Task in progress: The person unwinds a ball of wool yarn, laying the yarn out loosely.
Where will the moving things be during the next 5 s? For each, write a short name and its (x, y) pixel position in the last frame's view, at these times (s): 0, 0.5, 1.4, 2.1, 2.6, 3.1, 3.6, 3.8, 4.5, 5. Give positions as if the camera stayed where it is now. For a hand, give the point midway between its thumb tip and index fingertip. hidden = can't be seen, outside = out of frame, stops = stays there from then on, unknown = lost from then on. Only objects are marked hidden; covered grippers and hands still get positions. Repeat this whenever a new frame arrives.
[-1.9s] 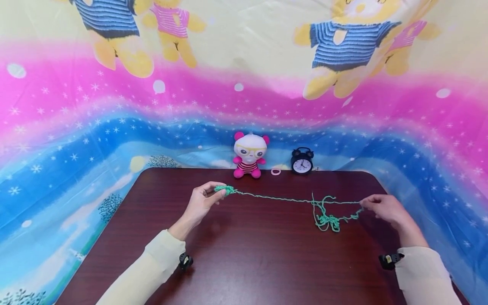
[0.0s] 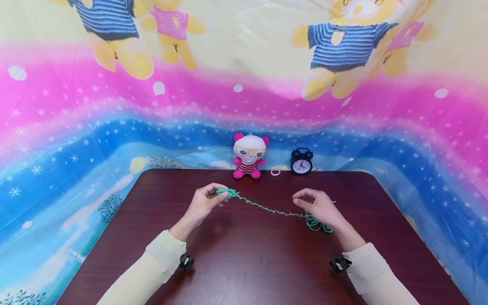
green wool yarn: (282, 213) (273, 211) (242, 198) (241, 199) (247, 195) (258, 188) (269, 185) (277, 183) (284, 182) (291, 179)
left hand: (230, 192) (233, 193) (236, 195) (237, 197) (238, 198) (235, 198) (233, 197) (234, 200) (230, 199) (227, 195)
right hand: (296, 200) (275, 200) (251, 202) (251, 201) (267, 190) (285, 181) (305, 173) (316, 169) (339, 169) (360, 170)

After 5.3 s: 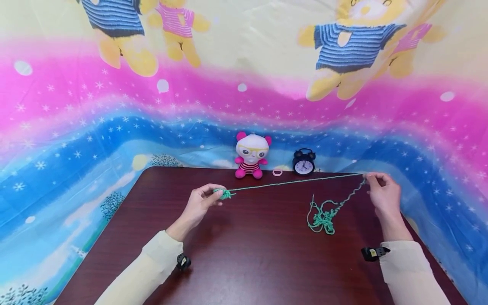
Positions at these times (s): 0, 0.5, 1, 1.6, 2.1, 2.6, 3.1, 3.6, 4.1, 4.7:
green wool yarn: (297, 181) (301, 184) (297, 189) (287, 218) (287, 216) (283, 216) (276, 215) (261, 212) (243, 203) (236, 202)
left hand: (226, 190) (220, 185) (220, 186) (226, 191) (226, 190) (227, 192) (230, 193) (232, 195) (235, 197) (236, 199)
right hand: (371, 174) (387, 177) (370, 188) (350, 202) (338, 198) (314, 197) (291, 198) (269, 203) (253, 204) (243, 205)

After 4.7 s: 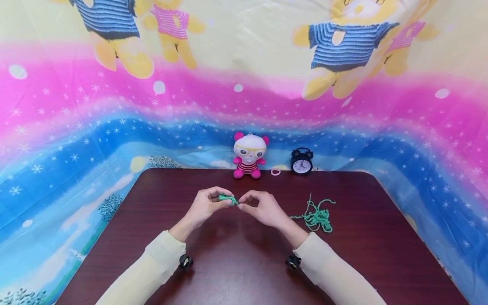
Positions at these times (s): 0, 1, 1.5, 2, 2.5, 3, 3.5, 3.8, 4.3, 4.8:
green wool yarn: (234, 202) (238, 196) (253, 187) (266, 183) (274, 182) (283, 181) (290, 184) (294, 187) (293, 192) (284, 215)
left hand: (234, 199) (233, 197) (229, 193) (228, 193) (225, 192) stops
right hand: (241, 205) (252, 198) (275, 183) (299, 176) (316, 172) (337, 169) (360, 169) (370, 171) (359, 185) (344, 196)

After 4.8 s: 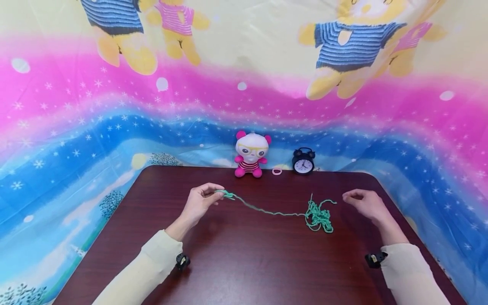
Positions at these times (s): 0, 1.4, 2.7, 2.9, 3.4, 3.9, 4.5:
green wool yarn: (286, 214) (275, 211) (238, 198) (237, 198) (238, 194) (249, 187) (262, 181)
right hand: (346, 197) (280, 196) (248, 199) (245, 200) (251, 197) (268, 181) (297, 167)

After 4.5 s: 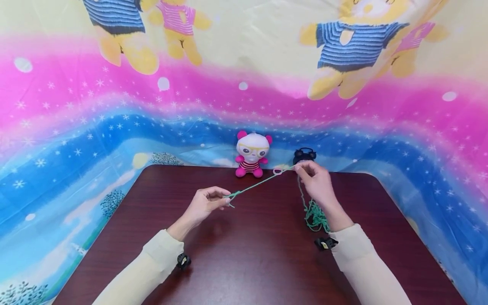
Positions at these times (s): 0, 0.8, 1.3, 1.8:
green wool yarn: (263, 181) (277, 184) (293, 183) (321, 214)
right hand: (298, 167) (329, 163) (353, 165) (357, 169)

